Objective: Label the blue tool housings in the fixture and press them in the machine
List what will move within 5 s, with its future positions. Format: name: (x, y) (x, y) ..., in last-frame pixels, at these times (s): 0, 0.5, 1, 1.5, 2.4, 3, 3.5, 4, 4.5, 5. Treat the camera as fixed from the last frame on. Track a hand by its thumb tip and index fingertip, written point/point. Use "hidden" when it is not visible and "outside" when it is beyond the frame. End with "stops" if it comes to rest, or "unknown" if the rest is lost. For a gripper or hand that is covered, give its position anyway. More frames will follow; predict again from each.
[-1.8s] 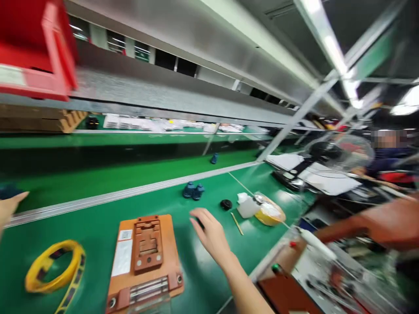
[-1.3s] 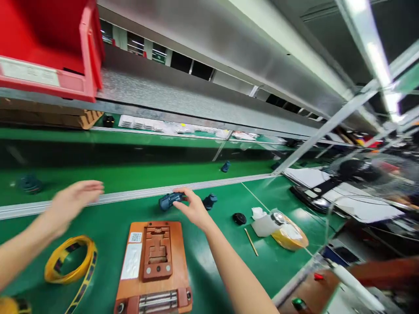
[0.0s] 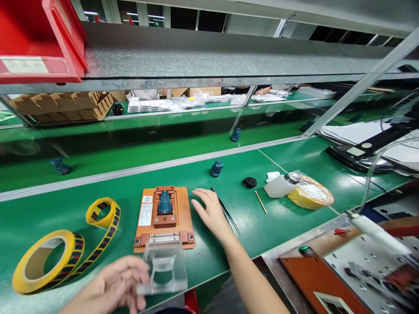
black tweezers: (226, 212) (221, 206) (227, 192) (137, 200) (178, 179) (181, 178) (181, 180) (180, 179) (201, 172) (211, 200)
yellow roll of labels: (49, 261) (49, 261) (52, 259) (48, 265) (49, 257) (62, 255) stops
clear hinged fixture lid: hidden (165, 219) (167, 223) (167, 223) (167, 223) (167, 223) (167, 223) (167, 223) (167, 223) (169, 280)
right hand: (194, 202)/(192, 192) (225, 215)/(227, 212) (224, 202)/(219, 197) (128, 209)/(133, 203) (168, 186)/(173, 187) (172, 187)/(176, 187) (172, 188)/(176, 188) (172, 188)/(175, 188) (190, 177)/(192, 178) (214, 205)/(213, 198)

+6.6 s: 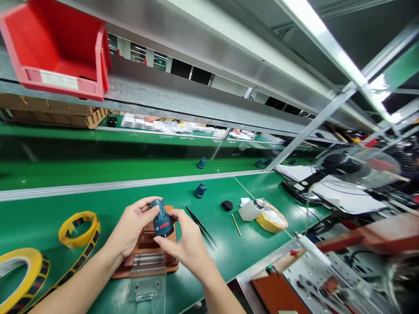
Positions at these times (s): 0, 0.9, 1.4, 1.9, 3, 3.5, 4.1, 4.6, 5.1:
blue tool housing: (162, 219) (161, 234) (164, 231) (171, 231) (182, 246) (202, 284) outside outside outside
left hand: (160, 204)/(161, 198) (176, 214)/(168, 221) (174, 212)/(168, 219) (178, 215)/(175, 210) (200, 253)/(191, 235) unknown
right hand: (157, 238)/(166, 217) (177, 232)/(160, 243) (163, 244)/(161, 235) (170, 251)/(177, 227) (190, 271)/(198, 244) outside unknown

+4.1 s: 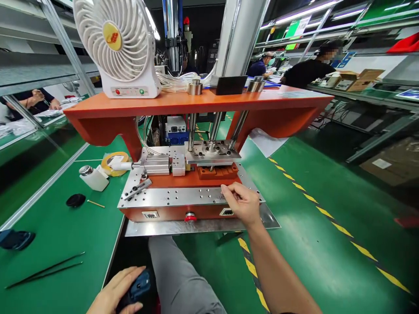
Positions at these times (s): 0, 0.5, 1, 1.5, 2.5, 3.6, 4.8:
blue tool housing: (137, 287) (154, 295) (156, 295) (155, 295) (152, 290) (153, 292) (153, 294)
left hand: (141, 302)/(146, 270) (151, 313)/(158, 278) outside/(159, 278) outside/(158, 279) (143, 312)/(155, 277) outside/(157, 277) outside/(157, 279)

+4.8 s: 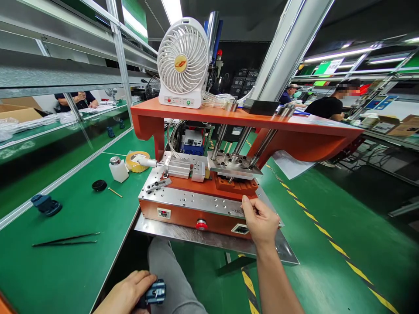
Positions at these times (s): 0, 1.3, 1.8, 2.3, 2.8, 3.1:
blue tool housing: hidden hidden (233, 175) (231, 174) (310, 204) (321, 221)
blue tool housing: (153, 293) (152, 290) (150, 285) (186, 220) (242, 174) (239, 174)
left hand: outside/(159, 279) (137, 311)/(158, 277) (138, 298)/(153, 272) (182, 228)/(189, 206) (239, 177)/(243, 171) (238, 175)/(239, 166)
right hand: (243, 198)/(243, 210) (244, 198)/(243, 211) (245, 198)/(244, 212) (234, 180)/(231, 173) (308, 214)/(319, 201) (317, 228)/(324, 221)

